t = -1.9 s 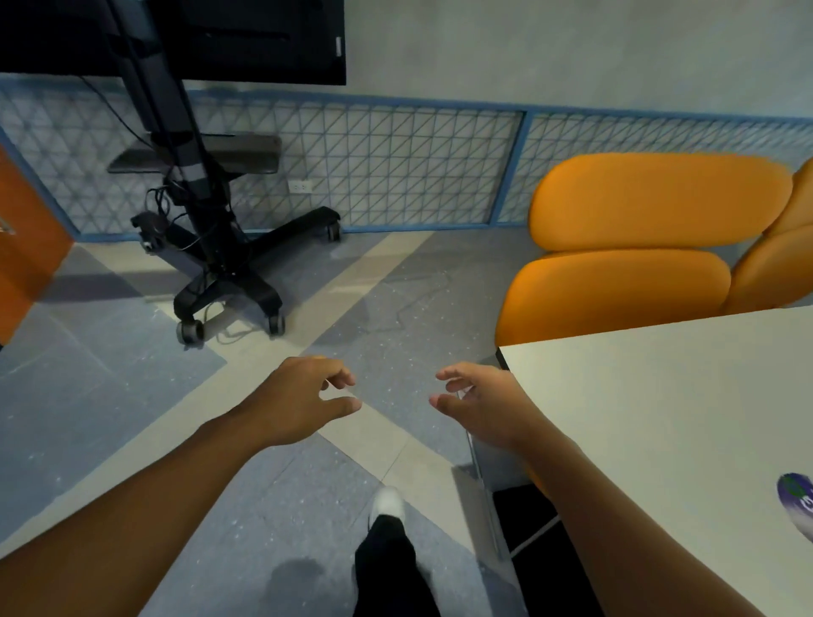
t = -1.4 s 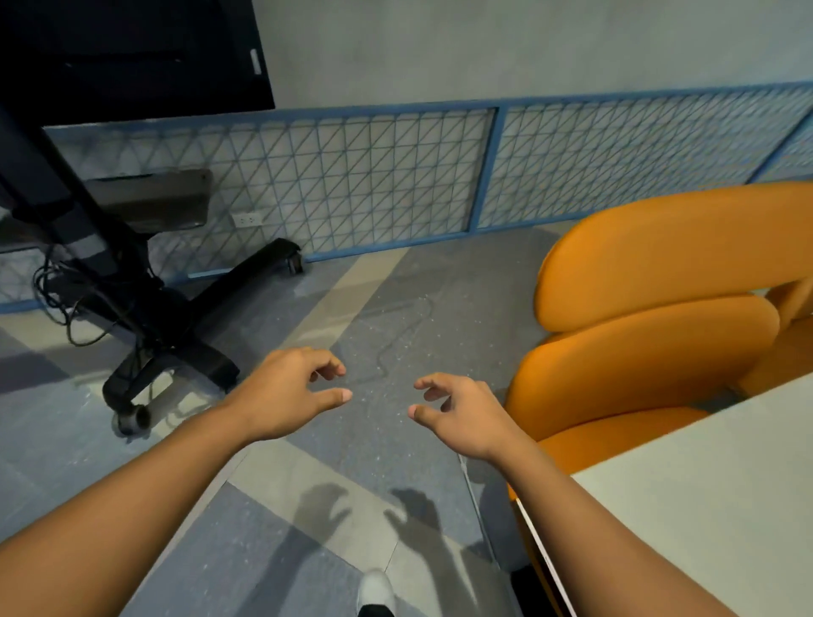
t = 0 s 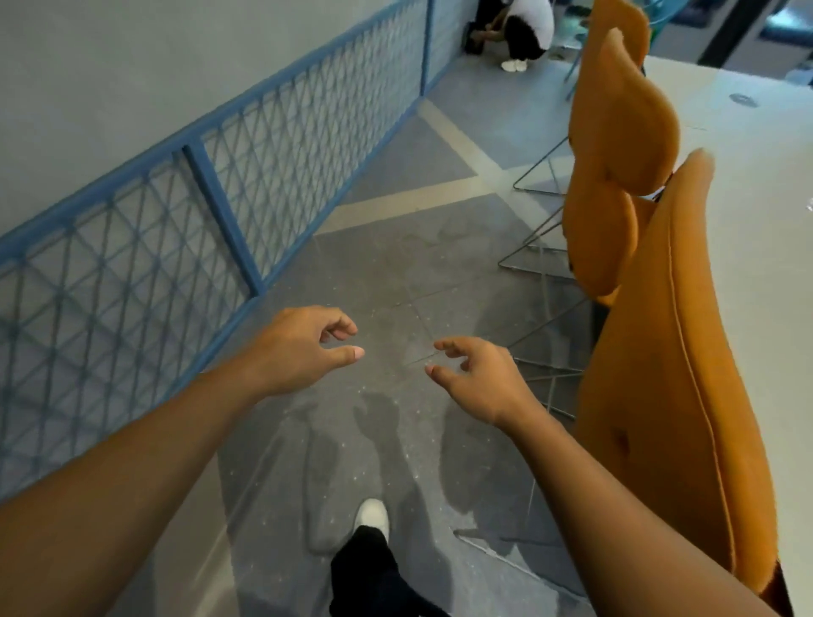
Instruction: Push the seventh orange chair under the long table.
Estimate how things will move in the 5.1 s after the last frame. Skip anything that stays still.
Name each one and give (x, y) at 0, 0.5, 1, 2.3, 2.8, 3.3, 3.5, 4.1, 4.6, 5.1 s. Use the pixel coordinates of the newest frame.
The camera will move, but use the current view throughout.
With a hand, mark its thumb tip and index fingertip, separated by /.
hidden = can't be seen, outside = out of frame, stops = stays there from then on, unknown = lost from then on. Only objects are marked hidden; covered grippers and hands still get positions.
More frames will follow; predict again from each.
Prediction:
orange padded chair: (667, 394) (667, 394) (667, 394) (638, 397) (645, 399) (644, 423) (640, 419) (627, 408) (620, 411) (608, 410)
left hand: (363, 352)/(355, 333) (428, 257)/(427, 245) (474, 212)/(481, 206) (651, 280)/(722, 272) (656, 278)/(712, 265) (653, 319)/(694, 289) (649, 311)/(690, 286) (639, 303)/(683, 280) (623, 303)/(673, 285) (611, 297)/(669, 281)
right hand: (427, 362)/(436, 340) (476, 281)/(487, 272) (528, 240)/(547, 234) (656, 335)/(722, 395) (679, 328)/(762, 407) (700, 384)/(772, 466) (698, 361)/(761, 459) (664, 350)/(721, 452) (656, 353)/(705, 465) (633, 358)/(688, 442)

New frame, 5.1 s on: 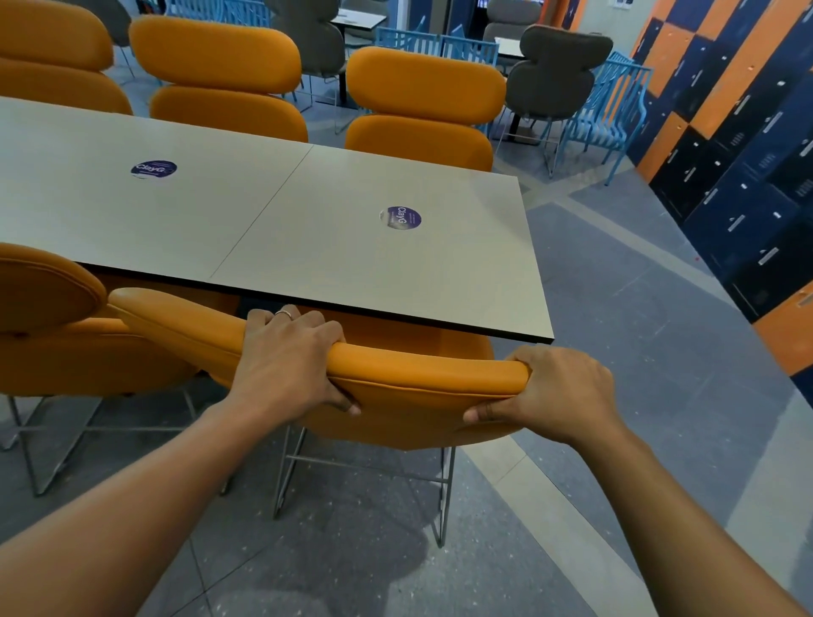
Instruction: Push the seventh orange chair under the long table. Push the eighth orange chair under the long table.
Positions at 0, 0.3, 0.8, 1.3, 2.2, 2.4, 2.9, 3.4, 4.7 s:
orange padded chair: (379, 402) (380, 400) (373, 378) stops
orange padded chair: (61, 331) (61, 331) (61, 331) (61, 331) (61, 331) outside outside outside outside
left hand: (369, 408)/(341, 347) (369, 404)/(350, 342) (240, 356)/(226, 320) outside outside outside outside outside outside
right hand: (466, 410)/(506, 381) (451, 406)/(465, 362) (325, 346)/(331, 335) (23, 384)/(54, 377) outside outside outside outside outside

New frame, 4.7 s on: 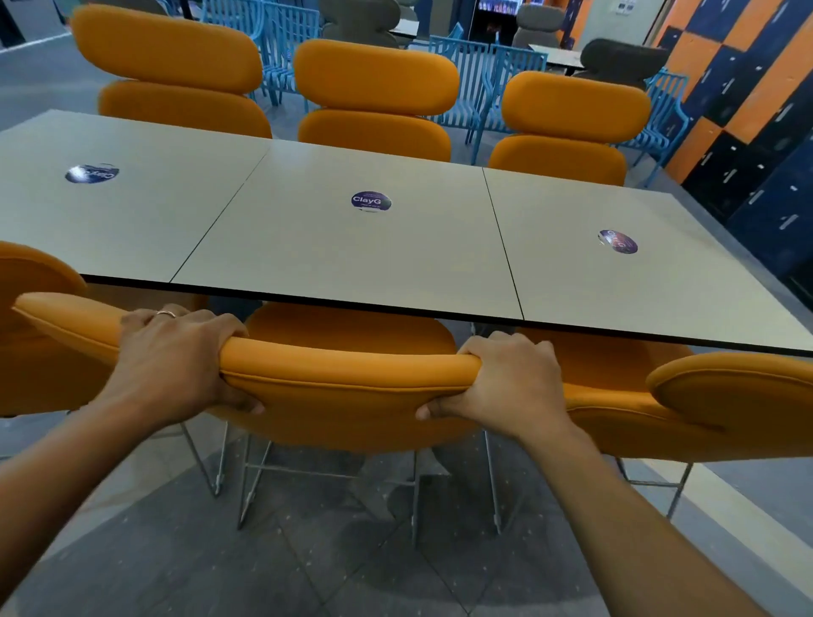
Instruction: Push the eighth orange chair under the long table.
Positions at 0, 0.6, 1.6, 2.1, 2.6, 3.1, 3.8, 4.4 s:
orange padded chair: (330, 401) (306, 413) (318, 406) (349, 374) (345, 380) (342, 386) (330, 393) (322, 380)
left hand: (266, 411)/(244, 347) (266, 435)/(221, 392) (258, 403)/(225, 357) (325, 382)/(285, 335) (323, 392)/(273, 349) (312, 396)/(266, 351) (273, 397)/(230, 356) (256, 380)/(213, 341)
right hand: (414, 408)/(457, 366) (422, 411)/(448, 362) (405, 409)/(444, 375) (456, 371)/(482, 339) (428, 384)/(463, 340) (422, 388)/(457, 343) (406, 400)/(444, 353) (382, 388)/(429, 348)

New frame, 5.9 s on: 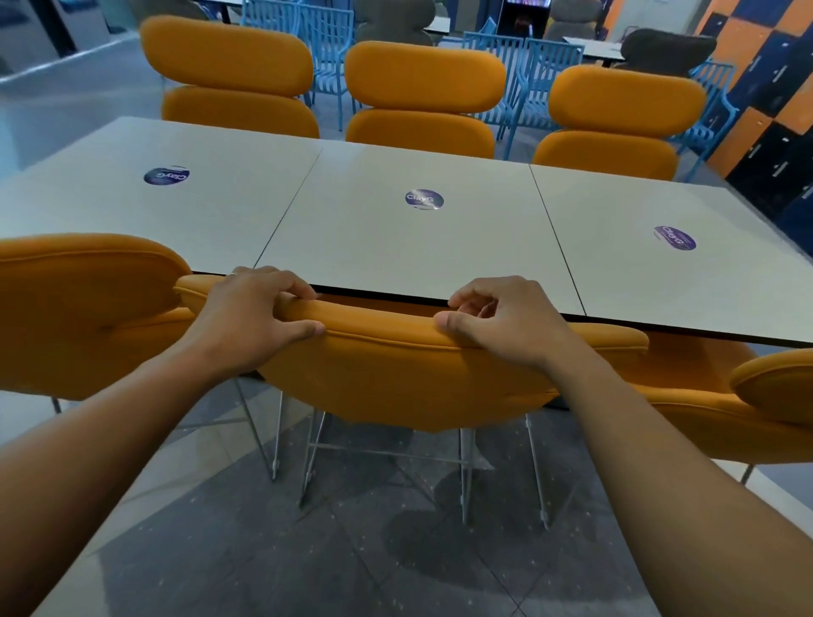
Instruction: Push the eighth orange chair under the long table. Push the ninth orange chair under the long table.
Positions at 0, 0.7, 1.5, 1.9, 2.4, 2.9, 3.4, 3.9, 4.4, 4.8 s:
orange padded chair: (83, 318) (83, 318) (83, 318) (88, 336) (107, 336) (105, 337) (104, 341) (85, 322) (70, 321) (71, 331)
left hand: (326, 322)/(315, 288) outside outside outside outside outside outside outside outside outside
right hand: (439, 314)/(446, 304) (133, 316)/(168, 306) outside outside outside outside outside outside outside outside

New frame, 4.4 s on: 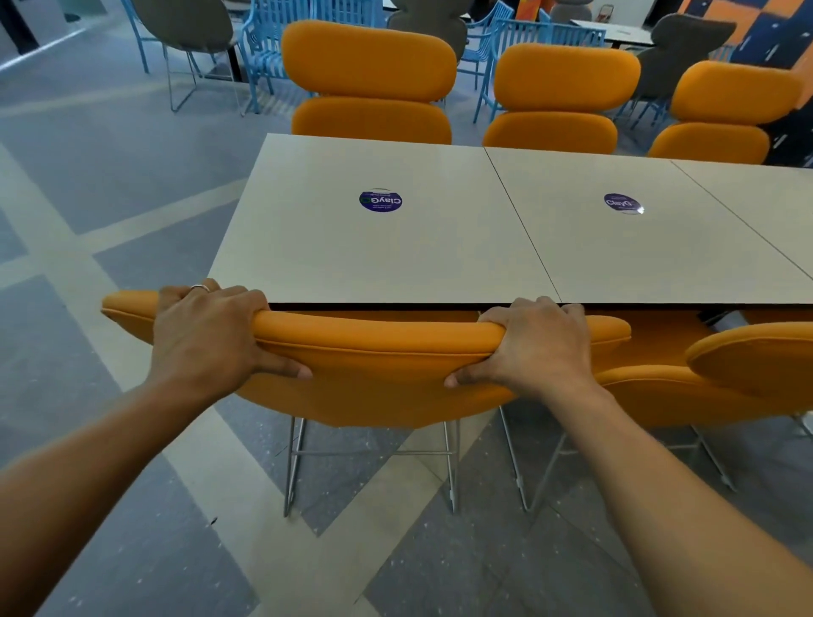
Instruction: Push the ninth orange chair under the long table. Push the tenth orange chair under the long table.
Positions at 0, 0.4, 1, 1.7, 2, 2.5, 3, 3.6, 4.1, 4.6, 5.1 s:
orange padded chair: (368, 369) (381, 387) (361, 398) (351, 409) (353, 415) (346, 416) (402, 432) stops
left hand: (319, 365)/(266, 330) (342, 401)/(278, 368) (302, 411)/(243, 374) (281, 417)/(231, 371) (292, 429)/(238, 388) (262, 420)/(250, 351) (58, 388)/(57, 349) outside outside outside outside
right hand: (440, 372)/(477, 328) (468, 388)/(493, 338) (440, 406)/(472, 349) (426, 417)/(464, 357) (439, 422)/(472, 359) (434, 420)/(464, 356) (255, 343)/(291, 338) (31, 298)/(80, 293) (45, 219)/(79, 219) (57, 175)/(85, 179) (29, 127)/(51, 134)

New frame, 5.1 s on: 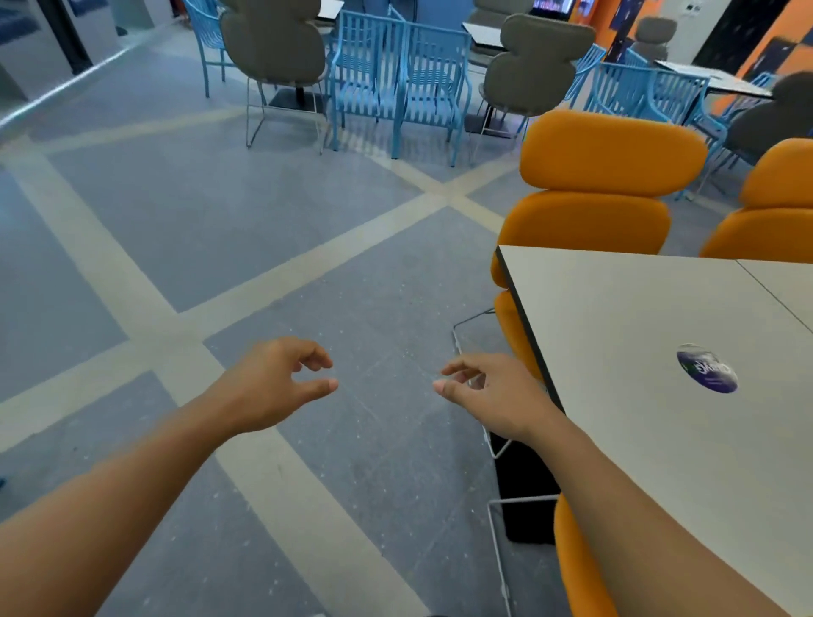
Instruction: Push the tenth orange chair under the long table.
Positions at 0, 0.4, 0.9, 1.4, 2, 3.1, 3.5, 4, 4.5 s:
left hand: (338, 383)/(334, 366) (325, 283)/(326, 275) (351, 178)/(350, 176) (370, 120)/(372, 119) (419, 90)/(424, 90) (541, 87)/(546, 89) (571, 79)/(577, 82) (617, 88)/(625, 92) (639, 112)/(671, 108)
right hand: (438, 378)/(442, 371) (411, 290)/(417, 290) (404, 188)/(409, 193) (412, 138)/(419, 139) (443, 111)/(454, 114) (556, 103)/(569, 109) (577, 94)/(590, 100) (630, 93)/(647, 93) (622, 117)/(623, 132)

